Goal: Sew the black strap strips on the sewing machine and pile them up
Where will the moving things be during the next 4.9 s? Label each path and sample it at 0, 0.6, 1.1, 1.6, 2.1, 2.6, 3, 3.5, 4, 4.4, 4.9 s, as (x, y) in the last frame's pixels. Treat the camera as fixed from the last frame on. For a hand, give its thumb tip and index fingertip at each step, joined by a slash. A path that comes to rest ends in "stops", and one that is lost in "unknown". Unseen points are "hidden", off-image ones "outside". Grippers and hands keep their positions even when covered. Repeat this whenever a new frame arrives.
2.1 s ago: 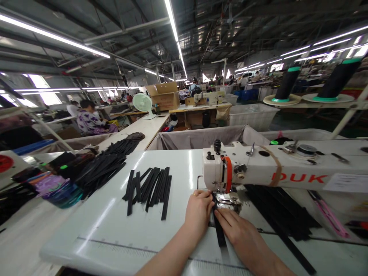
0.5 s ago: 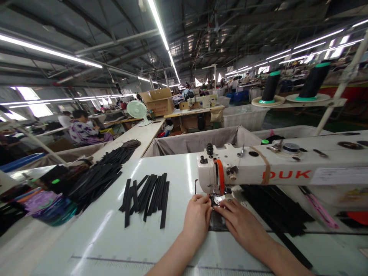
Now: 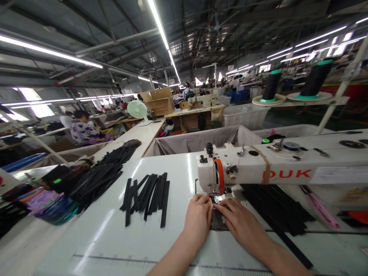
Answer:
black strap strip: (212, 199) (211, 198) (209, 197) (189, 184) (165, 202) stops
black strap strip: hidden hidden hidden hidden (218, 240) (216, 241) (217, 237) (218, 235) (218, 230) (218, 223) (214, 206)
left hand: (212, 205)/(217, 209) (212, 203)/(216, 211) (204, 195)/(209, 198) (189, 184)/(190, 184) (213, 211)/(212, 201) (207, 206)/(211, 198) (209, 204)/(210, 199) (209, 203)/(211, 200) (209, 208)/(214, 208) stops
right hand: (229, 216)/(214, 207) (229, 215)/(215, 207) (230, 216)/(215, 209) (229, 217)/(216, 210) (226, 230)/(211, 223) (229, 229)/(211, 219) (229, 226)/(212, 216) (226, 222)/(211, 215) (223, 220)/(213, 217) (228, 224)/(216, 224) (227, 220)/(215, 217)

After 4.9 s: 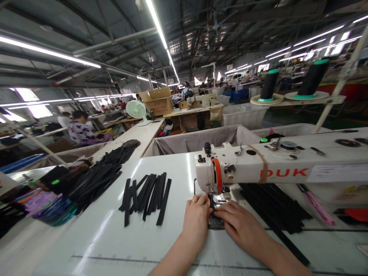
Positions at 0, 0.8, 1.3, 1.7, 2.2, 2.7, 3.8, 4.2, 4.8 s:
black strap strip: (212, 205) (211, 201) (210, 200) (210, 202) (188, 189) (170, 192) stops
black strap strip: (279, 233) (279, 233) (279, 233) (279, 233) (253, 200) (226, 246) (218, 240) (219, 238) (214, 218)
left hand: (208, 208)/(213, 207) (210, 210)/(215, 213) (210, 208)/(213, 211) (213, 210)/(210, 206) (201, 200)/(194, 194) (216, 208)/(214, 210) (207, 204)/(211, 205) (208, 204)/(211, 205) (208, 204)/(214, 209)
right hand: (226, 219)/(214, 217) (226, 217)/(214, 210) (225, 216)/(213, 209) (226, 216)/(215, 212) (257, 209)/(257, 216) (226, 229)/(211, 225) (225, 230)/(209, 218) (226, 227)/(210, 217) (227, 231)/(217, 232)

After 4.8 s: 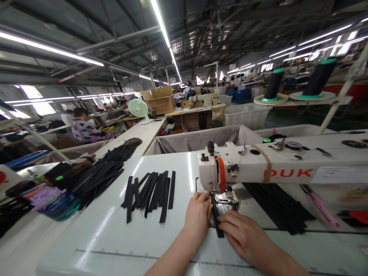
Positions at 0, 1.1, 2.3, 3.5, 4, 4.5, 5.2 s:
black strap strip: (216, 216) (213, 201) (206, 194) hidden hidden hidden hidden
left hand: (210, 203)/(216, 207) (212, 206)/(215, 211) (203, 196)/(209, 197) (205, 206)/(208, 206) (212, 211)/(216, 212) (212, 211)/(215, 210) (212, 208)/(215, 210)
right hand: (228, 230)/(218, 231) (228, 218)/(216, 212) (227, 218)/(215, 212) (235, 229)/(213, 215) (228, 229)/(213, 219) (229, 224)/(212, 214) (223, 221)/(213, 215)

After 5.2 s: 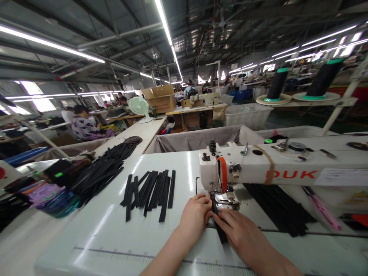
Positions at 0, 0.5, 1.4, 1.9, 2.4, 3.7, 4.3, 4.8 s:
black strap strip: (218, 220) (216, 212) (213, 198) (213, 199) (214, 199) hidden hidden hidden
black strap strip: hidden hidden hidden hidden hidden (223, 237) (219, 226) (217, 219)
left hand: (213, 209)/(216, 210) (212, 209)/(216, 210) (212, 207)/(217, 207) (213, 205)/(218, 206) (208, 203)/(214, 205) (214, 206)/(210, 202) (211, 205)/(216, 207) (211, 202)/(215, 207)
right hand: (223, 222)/(213, 216) (229, 226)/(216, 222) (227, 215)/(213, 205) (226, 215)/(213, 206) (228, 215)/(216, 209) (229, 232)/(215, 229) (228, 221)/(214, 214) (225, 218)/(213, 213)

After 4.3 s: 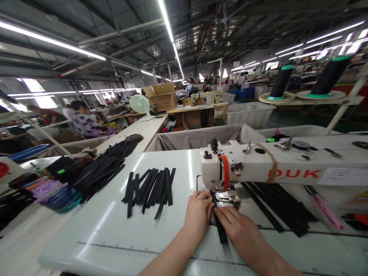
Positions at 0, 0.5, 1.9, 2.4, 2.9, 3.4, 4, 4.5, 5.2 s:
black strap strip: (219, 224) (217, 216) (214, 197) (214, 196) (214, 196) (214, 196) (184, 185) hidden hidden
left hand: (211, 203)/(216, 205) (211, 200)/(215, 205) (212, 202)/(216, 205) (213, 202)/(216, 205) (213, 201)/(215, 204) (212, 200)/(215, 206) (199, 191)/(203, 194) (216, 204)/(208, 197) (212, 202)/(216, 209)
right hand: (229, 219)/(214, 211) (225, 216)/(213, 210) (226, 212)/(214, 204) (226, 213)/(215, 204) (226, 213)/(215, 204) (226, 213)/(215, 205) (227, 213)/(216, 206) (228, 226)/(210, 218) (233, 229)/(213, 217)

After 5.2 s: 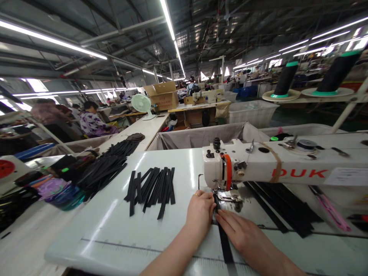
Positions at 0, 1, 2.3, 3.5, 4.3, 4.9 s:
black strap strip: (223, 232) (222, 231) (216, 199) (216, 197) (180, 188) (176, 194)
black strap strip: (268, 209) (268, 209) (268, 209) (268, 209) (258, 212) (230, 226)
left hand: (215, 202)/(219, 208) (214, 201)/(218, 209) (213, 207)/(217, 214) (214, 206)/(219, 212) (194, 187)/(192, 189) (212, 200)/(210, 192)
right hand: (236, 229)/(216, 217) (235, 226)/(216, 216) (231, 215)/(217, 208) (232, 215)/(217, 207) (248, 204)/(252, 208) (238, 229)/(219, 223)

